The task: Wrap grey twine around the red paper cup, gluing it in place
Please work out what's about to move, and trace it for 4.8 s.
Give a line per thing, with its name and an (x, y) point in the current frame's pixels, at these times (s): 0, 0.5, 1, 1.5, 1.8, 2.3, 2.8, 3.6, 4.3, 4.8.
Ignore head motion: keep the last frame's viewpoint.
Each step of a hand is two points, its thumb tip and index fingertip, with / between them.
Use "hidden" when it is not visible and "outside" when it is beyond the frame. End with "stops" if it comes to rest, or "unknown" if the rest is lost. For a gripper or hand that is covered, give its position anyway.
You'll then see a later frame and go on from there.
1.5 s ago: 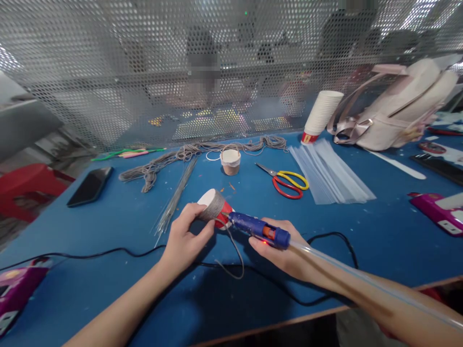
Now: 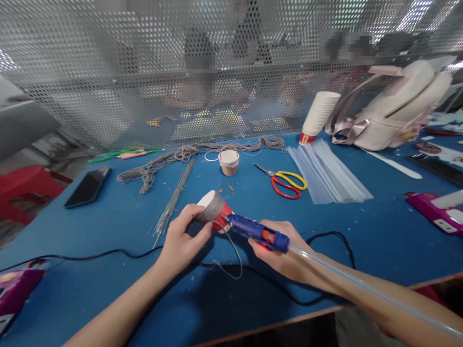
red paper cup wrapped in grey twine: (216, 210) (216, 212) (215, 214) (216, 215) (216, 216) (216, 217) (216, 218) (216, 213) (202, 202) (200, 204)
blue hot glue gun: (258, 232) (261, 231) (263, 228) (264, 226) (265, 228) (267, 221) (266, 219) (259, 237) (259, 226) (268, 224)
left hand: (208, 222)/(208, 216) (207, 224)/(206, 221) (207, 225)/(206, 223) (206, 226)/(206, 224) (205, 226)/(206, 225) (205, 228)/(207, 226) (204, 229)/(207, 227) (207, 226)/(207, 225) (194, 214)/(192, 213) (197, 223)/(195, 220)
right hand: (251, 241)/(264, 248) (254, 241)/(267, 247) (255, 239)/(271, 247) (257, 237)/(271, 244) (257, 238)/(271, 245) (259, 234)/(274, 241) (260, 235)/(273, 245) (250, 247)/(269, 254) (275, 228)/(264, 223) (243, 228)/(233, 208)

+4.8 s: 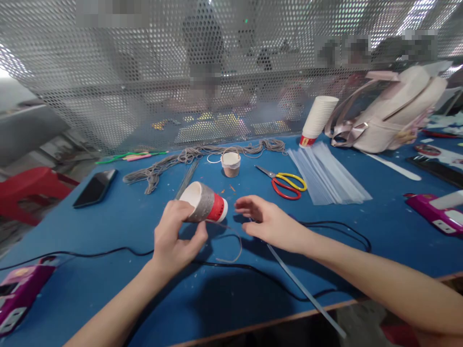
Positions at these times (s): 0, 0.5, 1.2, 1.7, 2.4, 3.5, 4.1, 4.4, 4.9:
red paper cup wrapped in grey twine: (204, 203) (204, 206) (222, 225) stops
blue hot glue gun: (270, 224) (280, 222) stops
left hand: (201, 221)/(199, 218) (203, 220)/(203, 221) (218, 229)/(218, 230) (216, 232)/(218, 230) (218, 229)/(214, 231) (214, 228)/(211, 232) (213, 228)/(210, 232) (212, 230)/(207, 234) (210, 231)/(206, 232)
right hand: (245, 227)/(235, 208) (225, 230)/(228, 220) (230, 221)/(231, 226) (231, 225)/(234, 228) stops

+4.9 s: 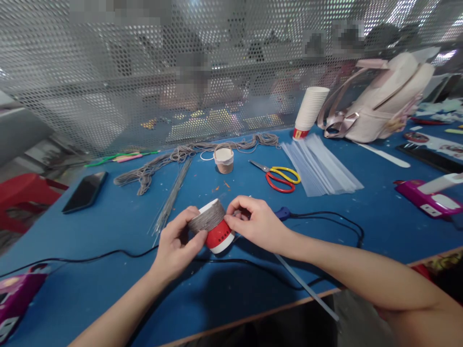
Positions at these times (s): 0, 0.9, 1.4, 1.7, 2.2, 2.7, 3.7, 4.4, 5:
red paper cup wrapped in grey twine: (213, 225) (209, 216) (215, 201) (208, 201) (211, 205) (213, 207) (212, 207) (205, 205) (201, 195)
left hand: (203, 229)/(199, 230) (186, 238)/(200, 227) (203, 217)/(205, 201) (199, 215)/(197, 205) (209, 216)/(206, 210) (211, 217)/(208, 215) (211, 221)/(206, 223) (201, 216)/(195, 215) (194, 211)/(190, 206)
right hand: (227, 220)/(229, 223) (216, 243)/(213, 203) (215, 224)/(220, 186) (215, 223)/(221, 193) (224, 212)/(224, 220) (226, 212)/(230, 222) (226, 215)/(231, 222) (227, 219)/(226, 213) (216, 265)/(209, 253)

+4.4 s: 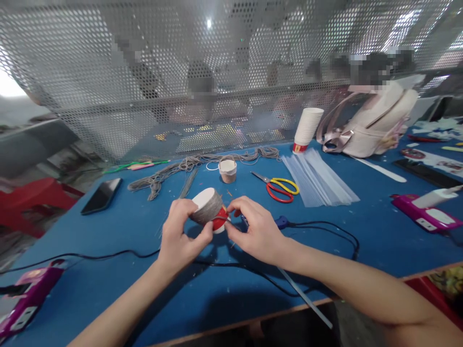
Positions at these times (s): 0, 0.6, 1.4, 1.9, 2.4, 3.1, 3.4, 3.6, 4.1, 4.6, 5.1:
red paper cup wrapped in grey twine: (211, 209) (207, 201) (214, 199) (207, 204) (213, 208) (214, 208) (214, 208) (214, 209) (214, 212) stops
blue hot glue gun: (273, 224) (273, 224) (253, 226) (253, 204) (250, 219) (246, 230) (247, 229) (251, 224) (254, 220) stops
left hand: (206, 219)/(201, 217) (200, 214)/(197, 210) (208, 209)/(204, 208) (202, 214)/(201, 213) (208, 220)/(206, 219) (208, 219)/(207, 219) (209, 220)/(208, 219) (208, 221)/(207, 219) stops
right hand: (229, 222)/(228, 217) (218, 264)/(212, 253) (269, 230)/(255, 224) (251, 222)/(248, 218) (245, 233)/(255, 237) (243, 242)/(251, 244) (245, 242)/(252, 244) (247, 238)/(255, 242) (249, 235)/(262, 241) (250, 234)/(265, 238) (250, 235)/(265, 242)

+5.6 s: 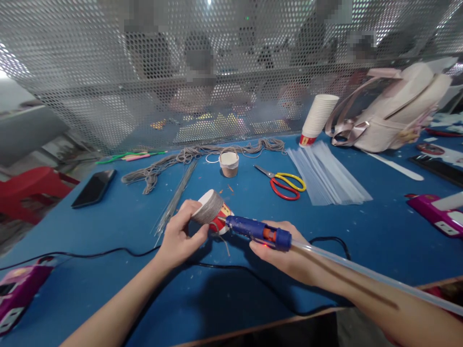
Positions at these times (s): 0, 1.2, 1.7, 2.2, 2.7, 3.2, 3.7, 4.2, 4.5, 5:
blue hot glue gun: (259, 232) (265, 221) (264, 227) (265, 225) (266, 226) (267, 225) (265, 229) stops
right hand: (252, 243)/(268, 249) (256, 237)/(278, 251) (257, 242)/(274, 246) stops

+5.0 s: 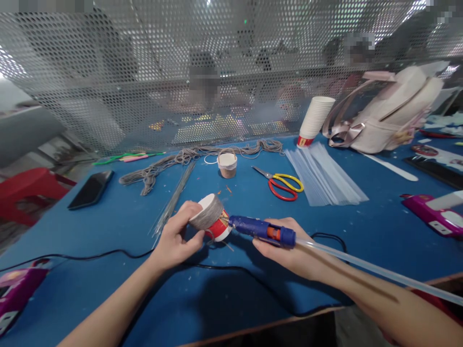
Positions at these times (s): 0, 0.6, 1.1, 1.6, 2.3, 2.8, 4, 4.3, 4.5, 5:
red paper cup wrapped in grey twine: (213, 217) (206, 209) (199, 201) (194, 199) (197, 202) (204, 209) (207, 219) stops
blue hot glue gun: (263, 230) (270, 226) (249, 217) (267, 215) stops
left hand: (205, 228)/(205, 226) (198, 220)/(198, 216) (193, 213)/(192, 208) (193, 214)/(187, 214) (194, 215)/(190, 219) (203, 218)/(199, 223) (204, 222)/(198, 228) stops
right hand: (256, 241)/(272, 248) (264, 237)/(266, 234) (265, 220)/(253, 215) (217, 223)/(212, 197) (214, 229)/(218, 216) (216, 218)/(213, 220) (219, 215)/(218, 222) stops

